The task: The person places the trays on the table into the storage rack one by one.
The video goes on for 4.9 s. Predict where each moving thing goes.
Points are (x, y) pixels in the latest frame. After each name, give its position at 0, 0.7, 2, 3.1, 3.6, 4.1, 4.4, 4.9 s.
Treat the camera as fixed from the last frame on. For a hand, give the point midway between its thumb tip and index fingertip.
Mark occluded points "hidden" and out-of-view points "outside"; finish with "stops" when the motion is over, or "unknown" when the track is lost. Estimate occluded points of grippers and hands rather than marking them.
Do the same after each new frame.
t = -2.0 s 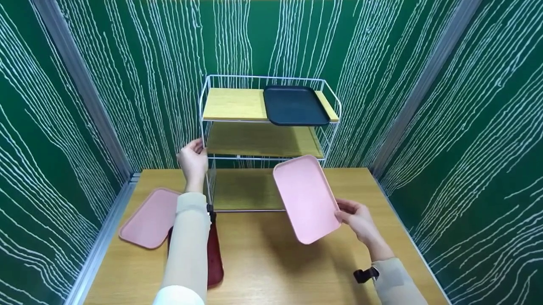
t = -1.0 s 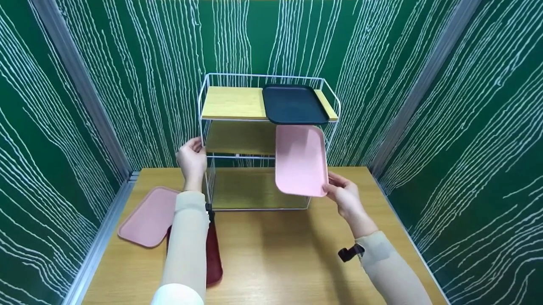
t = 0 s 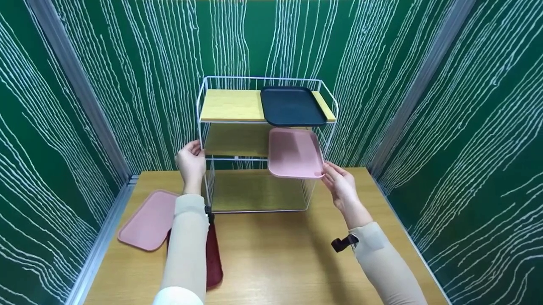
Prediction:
right hand: (335, 162) (330, 170) (328, 169) (327, 160) stops

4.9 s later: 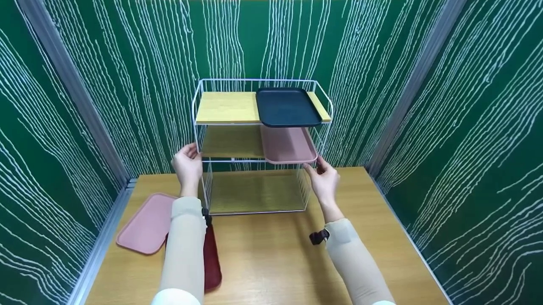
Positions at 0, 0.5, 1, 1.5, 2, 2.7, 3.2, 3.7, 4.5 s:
dark red tray with gold emblem: (208, 256) (208, 256) (208, 256) (208, 256) (208, 256) (208, 256) (208, 256) (208, 256) (183, 254)
left hand: (211, 146) (211, 147) (211, 147) (211, 147) (211, 146) (206, 151) (197, 200) (177, 247) (181, 267)
right hand: (322, 157) (337, 148) (333, 140) (330, 142) (331, 144) stops

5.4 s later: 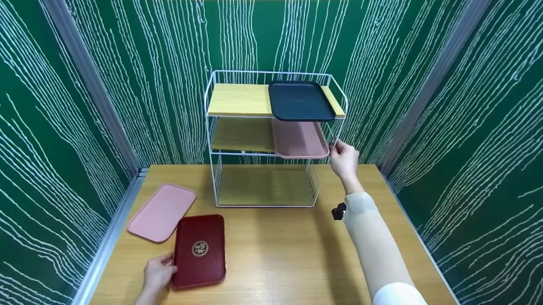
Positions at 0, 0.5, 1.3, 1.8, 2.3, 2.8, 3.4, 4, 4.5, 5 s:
dark red tray with gold emblem: (200, 250) (199, 249) (220, 241) (252, 229) (278, 216) (285, 207) (290, 203) (291, 203) (291, 203) (292, 198)
left hand: (186, 259) (185, 256) (204, 247) (239, 234) (267, 223) (277, 212) (282, 210) (292, 222) (291, 226) (293, 218)

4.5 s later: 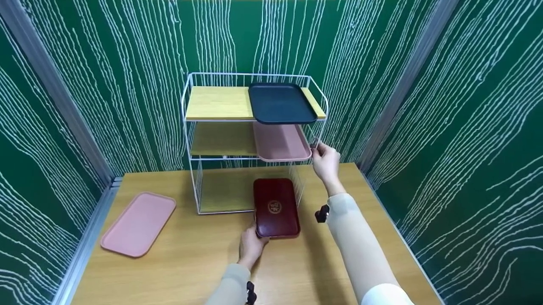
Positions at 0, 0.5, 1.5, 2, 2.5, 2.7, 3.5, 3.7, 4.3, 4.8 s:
dark red tray with gold emblem: (276, 207) (277, 201) (276, 194) stops
left hand: (276, 229) (278, 221) (281, 219) (278, 217) (277, 217) (277, 216) (253, 212) (240, 215) (189, 224) (140, 228)

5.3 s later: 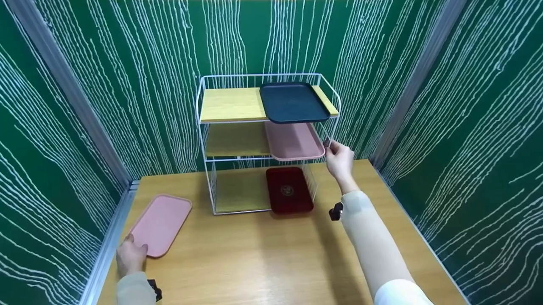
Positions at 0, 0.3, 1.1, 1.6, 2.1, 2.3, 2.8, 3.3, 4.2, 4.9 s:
pink tray: (160, 225) (159, 226) (164, 230) (168, 230) (174, 229) (176, 229) (177, 229) (177, 229) (175, 234) (194, 240)
left hand: (150, 238) (148, 241) (143, 251) (148, 250) (157, 248) (159, 245) (162, 247) (162, 247) (161, 255) (177, 257)

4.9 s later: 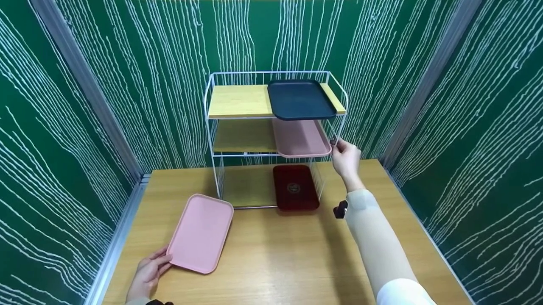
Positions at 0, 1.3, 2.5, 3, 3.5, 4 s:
pink tray: (200, 233) (235, 225) (249, 198) (250, 196) (250, 195) (250, 191)
left hand: (184, 249) (218, 237) (240, 216) (242, 213) (246, 214) (248, 210)

